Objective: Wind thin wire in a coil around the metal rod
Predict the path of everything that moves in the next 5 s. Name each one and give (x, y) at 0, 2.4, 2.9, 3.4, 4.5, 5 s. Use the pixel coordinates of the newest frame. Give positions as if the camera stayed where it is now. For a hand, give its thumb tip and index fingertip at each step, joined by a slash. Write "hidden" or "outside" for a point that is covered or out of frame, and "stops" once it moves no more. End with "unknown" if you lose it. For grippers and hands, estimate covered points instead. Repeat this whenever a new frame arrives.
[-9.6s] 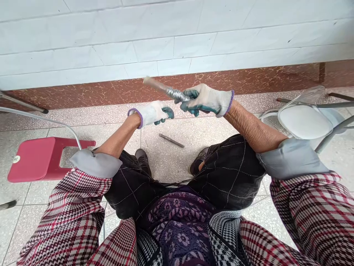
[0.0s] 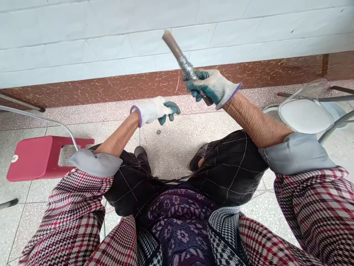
metal rod with thick wire coil: (188, 68) hidden (184, 92) (179, 93) (247, 36) (267, 51)
thin, nearly bare metal rod: (159, 132) (164, 132) hidden hidden (160, 129) (148, 123)
left hand: (178, 113)/(178, 112) (169, 112)/(168, 110) unknown

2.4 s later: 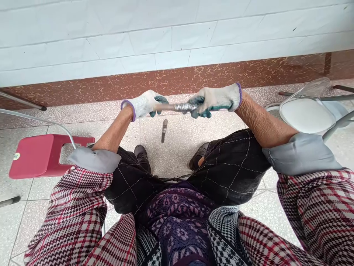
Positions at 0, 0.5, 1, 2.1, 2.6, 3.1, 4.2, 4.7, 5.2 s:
metal rod with thick wire coil: hidden (185, 91) (180, 92) (249, 34) (268, 49) (284, 51) (234, 49) (167, 95) (179, 81)
thin, nearly bare metal rod: (164, 131) hidden hidden (160, 128) (148, 122) (146, 109) hidden hidden (146, 142)

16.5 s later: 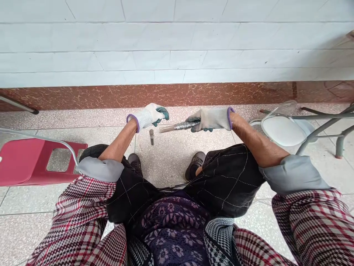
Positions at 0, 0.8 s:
thin, nearly bare metal rod: (152, 137) (161, 140)

